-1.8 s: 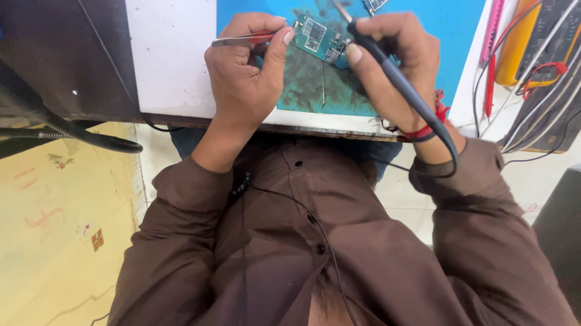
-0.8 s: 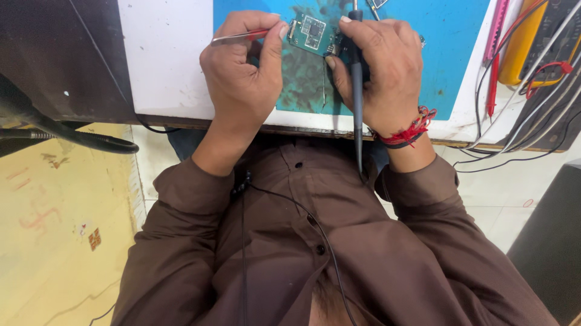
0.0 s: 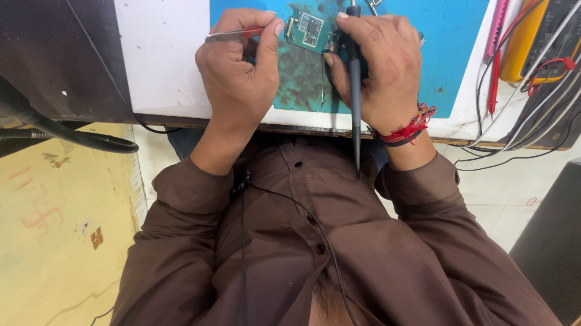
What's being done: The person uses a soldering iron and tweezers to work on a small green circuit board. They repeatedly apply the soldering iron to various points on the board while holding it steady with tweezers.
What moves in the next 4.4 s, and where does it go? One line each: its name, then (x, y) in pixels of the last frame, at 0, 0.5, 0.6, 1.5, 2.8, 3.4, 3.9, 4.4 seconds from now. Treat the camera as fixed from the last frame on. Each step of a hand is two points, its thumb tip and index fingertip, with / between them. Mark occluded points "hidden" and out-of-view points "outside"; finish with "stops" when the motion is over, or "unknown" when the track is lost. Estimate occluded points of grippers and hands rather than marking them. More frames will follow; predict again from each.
green circuit board: (323, 36) (324, 37) (324, 37) (325, 37) (324, 38) (308, 40) (298, 46) (298, 45)
grey and black soldering iron: (355, 69) (355, 68) (354, 67) (356, 89) (351, 66) (346, 88) (327, 81) (367, 72)
red and silver tweezers: (243, 34) (245, 36) (245, 36) (256, 40) (257, 39) (242, 39) (217, 36) (244, 32)
left hand: (277, 21)/(271, 23) (279, 23)/(273, 26) (278, 22)/(273, 26) (288, 31)/(281, 31) (291, 31)/(284, 31) (280, 27)/(273, 24) (250, 23)/(243, 17) (278, 23)/(273, 21)
right hand: (337, 57)/(345, 22) (337, 56)/(345, 23) (337, 56)/(345, 21) (325, 67)/(336, 58) (331, 61)/(354, 14) (332, 69)/(334, 36) (321, 65)/(310, 39) (340, 56)/(366, 17)

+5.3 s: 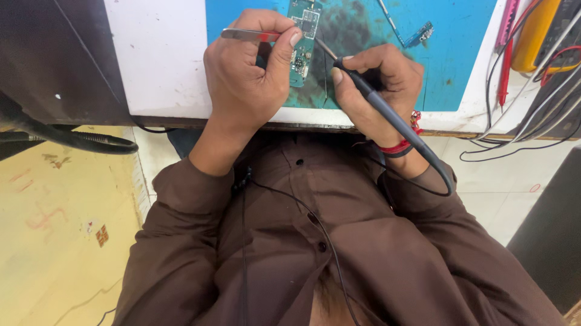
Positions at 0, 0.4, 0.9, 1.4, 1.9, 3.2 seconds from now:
red and silver tweezers: (261, 36) (263, 38) (263, 38) (263, 38) (264, 38) (247, 35)
left hand: (297, 28)/(287, 31) (300, 31)/(287, 33) (299, 31)/(288, 35) (301, 30)/(289, 34) (301, 31)/(290, 34) (285, 25)/(277, 29)

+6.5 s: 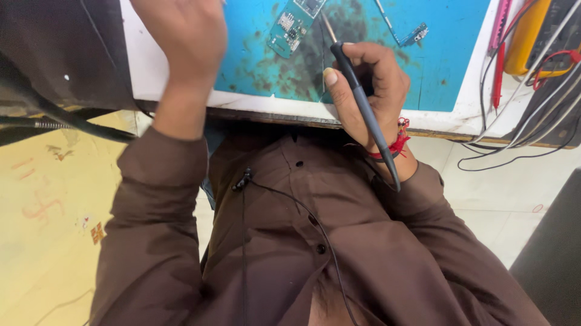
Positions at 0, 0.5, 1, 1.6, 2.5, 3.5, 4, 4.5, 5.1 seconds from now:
left hand: outside/(190, 10) (292, 30)/(286, 29) (296, 32)/(289, 32) (295, 30)/(289, 27) (296, 26)/(289, 24) (292, 24)/(287, 23) (299, 29)/(291, 28) stops
right hand: (329, 70)/(350, 50) (331, 73)/(344, 65) (326, 74)/(338, 65) (326, 71)/(339, 63) (327, 74)/(339, 65) (326, 75)/(338, 64) (327, 77)/(338, 67) (329, 71)/(341, 62) (329, 73)/(341, 63)

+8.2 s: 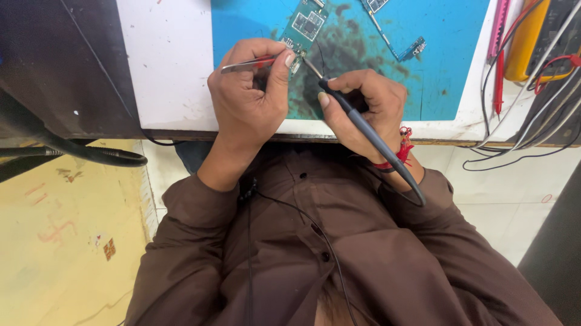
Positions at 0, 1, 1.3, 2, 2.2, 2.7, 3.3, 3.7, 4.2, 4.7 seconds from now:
green circuit board: (299, 37) (301, 44) (313, 51) stops
grey and black soldering iron: (355, 116) (382, 109) (392, 106) (379, 108) (373, 109) (364, 117) stops
red and silver tweezers: (257, 63) (294, 82) (275, 81) (221, 78) (246, 59) (260, 59) stops
left hand: (290, 52)/(282, 51) (297, 77)/(280, 85) (287, 68)/(281, 75) (255, 75)/(250, 56) (275, 59)/(267, 43) (284, 54)/(279, 48) (287, 58)/(283, 53) stops
right hand: (325, 95)/(337, 85) (358, 81)/(374, 67) (369, 77)/(385, 67) (353, 82)/(368, 72) (348, 84)/(358, 74) (331, 95)/(344, 88) stops

